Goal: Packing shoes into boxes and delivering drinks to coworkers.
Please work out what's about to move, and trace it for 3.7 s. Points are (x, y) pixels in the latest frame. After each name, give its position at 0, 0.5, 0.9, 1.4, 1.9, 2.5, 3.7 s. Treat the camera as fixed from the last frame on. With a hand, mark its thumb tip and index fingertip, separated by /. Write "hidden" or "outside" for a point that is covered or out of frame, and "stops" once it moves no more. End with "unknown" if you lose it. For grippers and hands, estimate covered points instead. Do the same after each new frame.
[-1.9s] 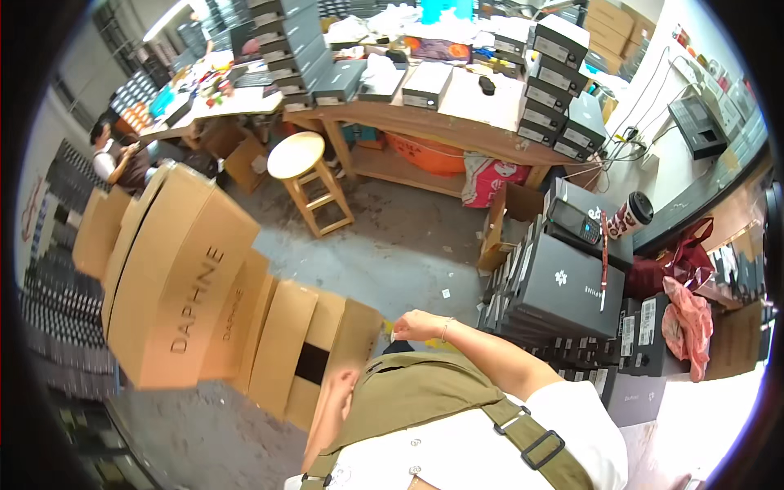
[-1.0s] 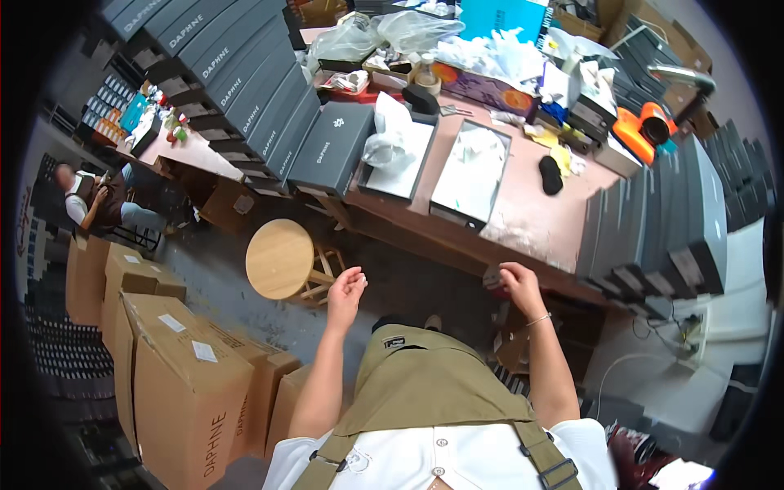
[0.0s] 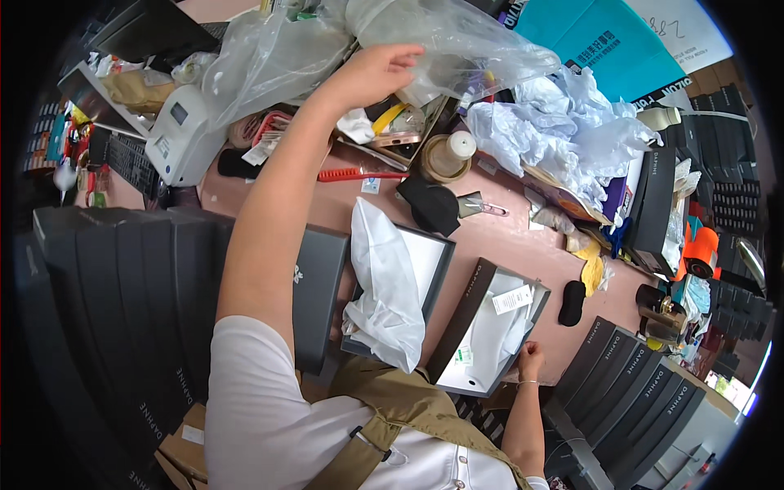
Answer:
clear plastic bag: (447, 47) (385, 16) outside stops
black handheld device: hidden hidden hidden hidden (510, 88) hidden (547, 456)
left hand: (409, 81)/(419, 54) (369, 27)/outside (345, 43)/(340, 21) (491, 90)/(502, 86) (478, 72)/(486, 70) (487, 77)/(483, 77) (510, 411)/(515, 390)
right hand: (521, 343)/(523, 346) (521, 351)/(522, 352) (517, 352)/(518, 353) (509, 345)/(514, 350) (507, 341)/(511, 346) (505, 342)/(510, 347) (532, 408)/(540, 388)

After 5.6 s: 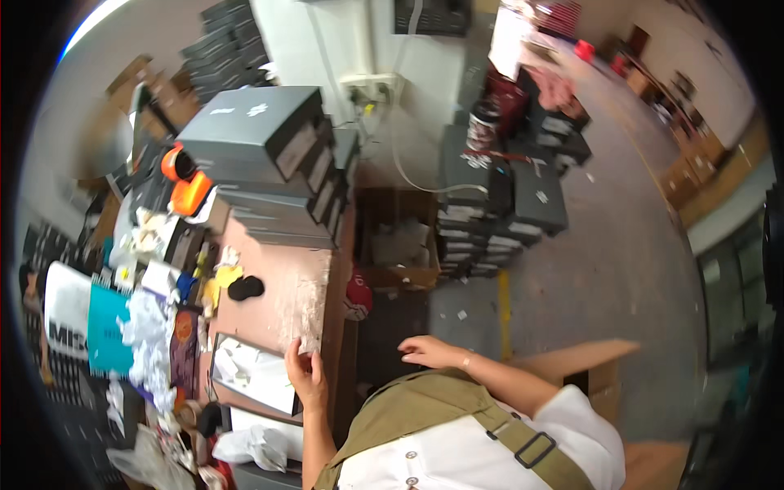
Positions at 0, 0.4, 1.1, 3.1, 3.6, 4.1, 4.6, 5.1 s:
white fabric shoe bag: (254, 445) (254, 445) (254, 445) (254, 445) (254, 445) (252, 439) (250, 429) (253, 431)
left hand: (319, 357)/(303, 343) (407, 341)/(395, 319) (303, 454)/(289, 456) (304, 420)/(302, 428) (305, 459)/(303, 467) (289, 452)/(288, 455) (266, 445)/(266, 443) (281, 434)/(276, 443)
right hand: (404, 359)/(401, 348) (440, 329)/(449, 340) (311, 407)/(307, 405) (332, 382)/(330, 389) (310, 383)/(306, 387) (283, 449)/(274, 455) (279, 429)/(268, 426) (275, 379)/(270, 380)

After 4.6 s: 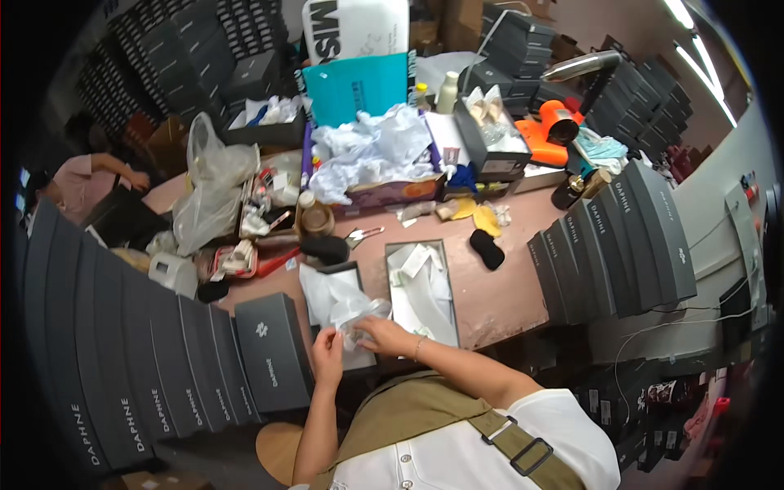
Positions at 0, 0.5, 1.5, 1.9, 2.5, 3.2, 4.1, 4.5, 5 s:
silver glitter slingback shoe: hidden hidden hidden hidden hidden (449, 313) (371, 334) (404, 336) (411, 337)
white fabric shoe bag: (343, 306) (342, 311) (342, 311) (344, 307) (336, 308) (313, 297) (326, 309) stops
crumpled white tissue paper: hidden hidden hidden hidden hidden (409, 299) (354, 296) (374, 291) (377, 289)
left hand: (337, 334)/(337, 331) (365, 351)/(348, 346) (434, 331)/(428, 319) (380, 340)/(363, 324) (326, 348)/(313, 338) (252, 303)/(261, 288) (332, 309)/(368, 308) (363, 305)/(395, 302) (379, 306)/(412, 307)
right hand: (364, 342)/(358, 326) (422, 324)/(416, 317) (452, 317)/(445, 303) (422, 294)/(414, 285) (347, 349)/(343, 335) (473, 332)/(468, 318) (405, 343)/(390, 329) (390, 320)/(384, 314) (410, 269)/(398, 254)

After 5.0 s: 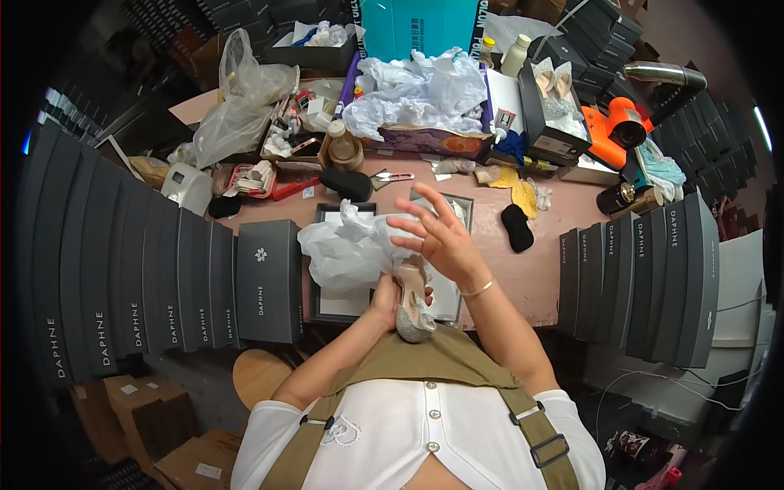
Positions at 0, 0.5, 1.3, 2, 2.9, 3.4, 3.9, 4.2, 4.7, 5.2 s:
silver glitter slingback shoe: (412, 298) (390, 304) (384, 285) (385, 260) (381, 295) (372, 286) (342, 246) (345, 264) stops
white fabric shoe bag: (441, 244) (441, 244) (441, 244) (441, 244) (441, 244) (441, 244) (441, 244) (437, 242) (431, 244) (443, 221)
crumpled white tissue paper: (382, 240) (409, 234) (446, 123) hidden hidden hidden hidden hidden hidden hidden
left hand: (385, 257)/(421, 266) (366, 262)/(422, 281) (348, 243)/(397, 245) (362, 229)/(390, 232) (337, 234)/(363, 229) (366, 272)/(382, 273) (384, 244)/(378, 224) (437, 230)/(430, 208) (427, 295)/(424, 279) (425, 249)/(448, 253)
right hand: (424, 227)/(415, 207) (437, 226)/(436, 219) (444, 144)/(444, 143) (383, 244)/(384, 241) (364, 304)/(364, 289) (409, 280)/(405, 276) (455, 219)/(454, 201) (445, 236)/(439, 219) (445, 228)/(451, 221) (469, 227)/(470, 229)

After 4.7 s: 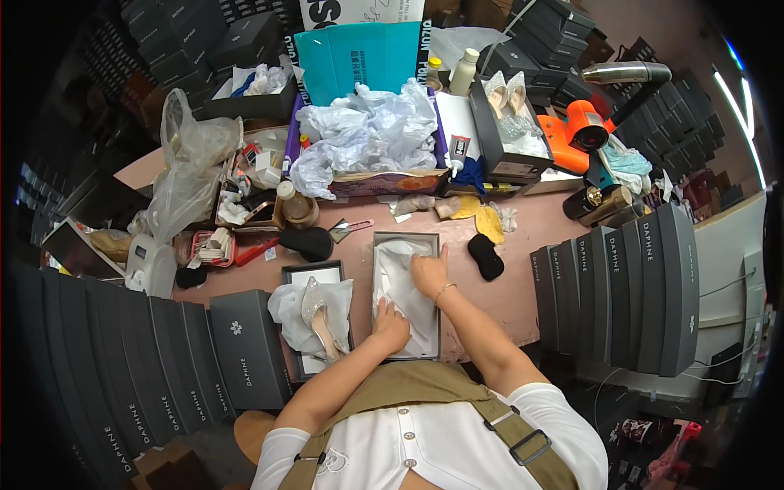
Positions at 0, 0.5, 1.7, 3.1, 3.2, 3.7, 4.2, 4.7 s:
silver glitter slingback shoe: hidden hidden (505, 296) (407, 328) (403, 325) (398, 327) (377, 312) (385, 332)
white fabric shoe bag: (404, 288) (415, 278) (358, 265) (419, 294) stops
crumpled white tissue paper: hidden hidden (474, 274) (396, 274) (395, 273) (413, 229) (410, 274) (410, 274)
left hand: (408, 337)/(403, 321) (399, 306)/(423, 303) (318, 282)/(320, 268) (382, 296)/(412, 303) (378, 290)/(416, 301) (367, 300)/(415, 316) (341, 305)/(381, 296) (342, 317)/(373, 304)
right hand: (416, 269)/(422, 261) (441, 281)/(443, 281) (516, 305)/(523, 287) (422, 282)/(415, 253) (419, 296)/(416, 259) (438, 247)/(437, 242) (396, 314)/(391, 303) (353, 319)/(364, 311)

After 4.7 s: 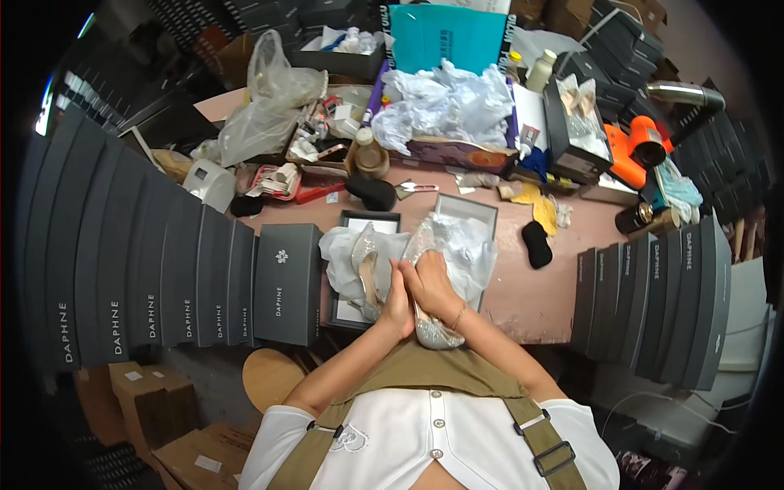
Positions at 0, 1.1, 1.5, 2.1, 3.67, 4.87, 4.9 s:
silver glitter slingback shoe: (368, 269) (368, 269) (368, 269) (368, 269) (375, 291) (382, 303) (382, 303)
silver glitter slingback shoe: (429, 288) (410, 285) (406, 286) (388, 305) (410, 285) (442, 298) (442, 298)
left hand: (392, 260)/(423, 260) (409, 287)/(416, 283) (406, 284)/(419, 294) (390, 298)/(408, 317) (373, 287)/(390, 295) (382, 302)/(390, 303) (380, 301)/(389, 301)
right hand: (403, 265)/(412, 265) (453, 272)/(456, 242) (448, 272)/(452, 240) (424, 286)/(419, 243) (412, 292)/(407, 289) (444, 306)/(445, 290) (443, 305)/(443, 290)

